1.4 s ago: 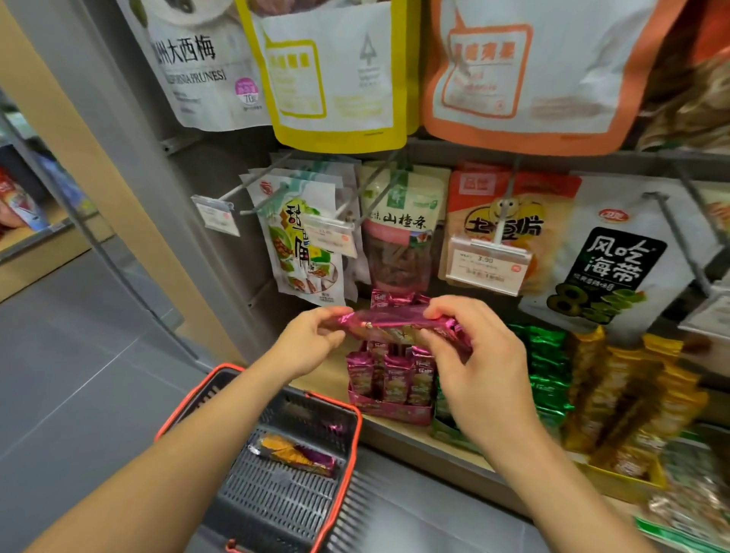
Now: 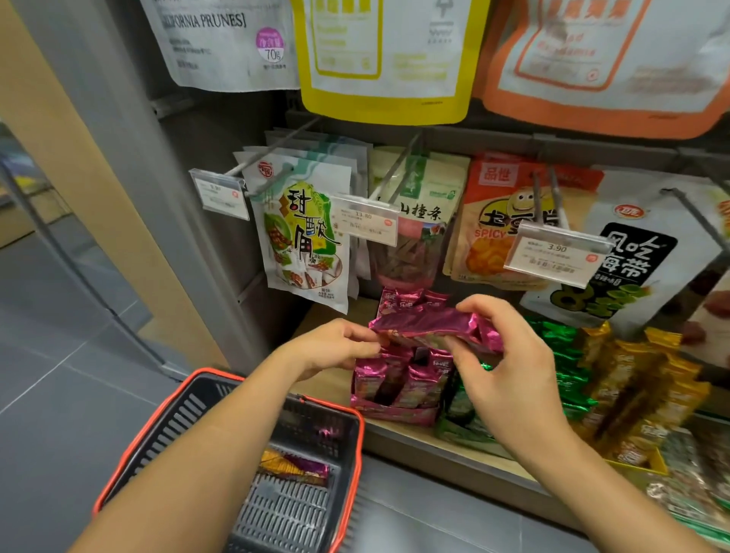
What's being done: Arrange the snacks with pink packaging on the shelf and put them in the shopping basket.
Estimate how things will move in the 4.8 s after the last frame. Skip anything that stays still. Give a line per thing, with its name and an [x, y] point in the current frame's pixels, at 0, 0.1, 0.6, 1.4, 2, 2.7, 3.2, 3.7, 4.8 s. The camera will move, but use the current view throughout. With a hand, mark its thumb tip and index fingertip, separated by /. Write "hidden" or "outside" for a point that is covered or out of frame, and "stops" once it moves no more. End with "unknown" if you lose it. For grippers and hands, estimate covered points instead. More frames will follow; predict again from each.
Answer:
pink foil snack bar: [433, 326] [419, 322] [395, 348] [397, 353] [378, 336] [392, 364] [391, 372] [398, 373] [399, 375]
pink foil snack bar: [368, 381] [368, 381] [368, 381] [368, 381] [368, 381] [359, 374] [365, 365] [368, 366] [362, 378]
left hand: [379, 349]/[389, 343] [373, 359]/[384, 346] [368, 344]/[382, 339] [373, 321]/[377, 300] [365, 311]/[379, 291] [358, 376]/[368, 370] [373, 364]/[373, 312] [374, 357]/[383, 317] [419, 325]/[422, 316]
right hand: [446, 341]/[452, 306] [433, 329]/[428, 296] [371, 374]/[373, 328] [396, 359]/[381, 332] [380, 322]/[376, 314] [381, 321]/[383, 323] [378, 333]/[375, 304] [410, 361]/[385, 351] [425, 350]/[425, 343]

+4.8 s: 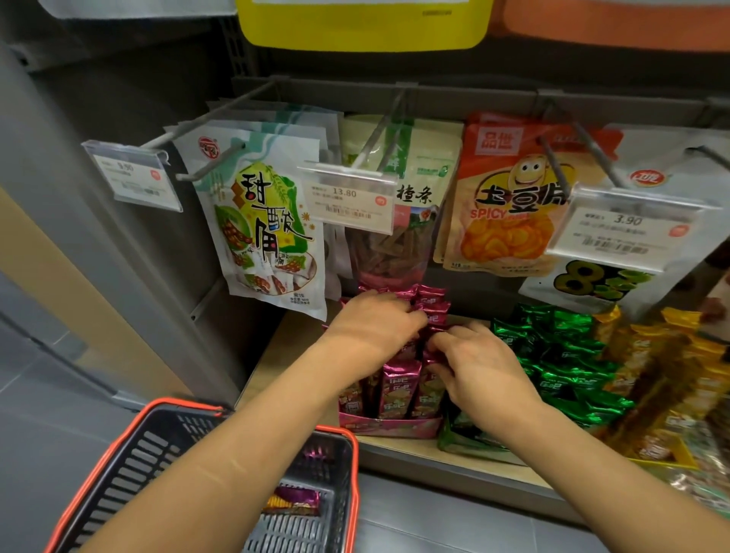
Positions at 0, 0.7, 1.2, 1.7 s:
pink foil snack bar: [351, 396] [351, 396] [350, 373] [351, 373]
left hand: [415, 328]/[417, 316] [411, 351]/[399, 347] [357, 339]/[341, 309] [356, 344]/[346, 311]
right hand: [426, 357]/[424, 348] [456, 346]/[453, 337] [422, 364]/[433, 318] [422, 363]/[433, 318]

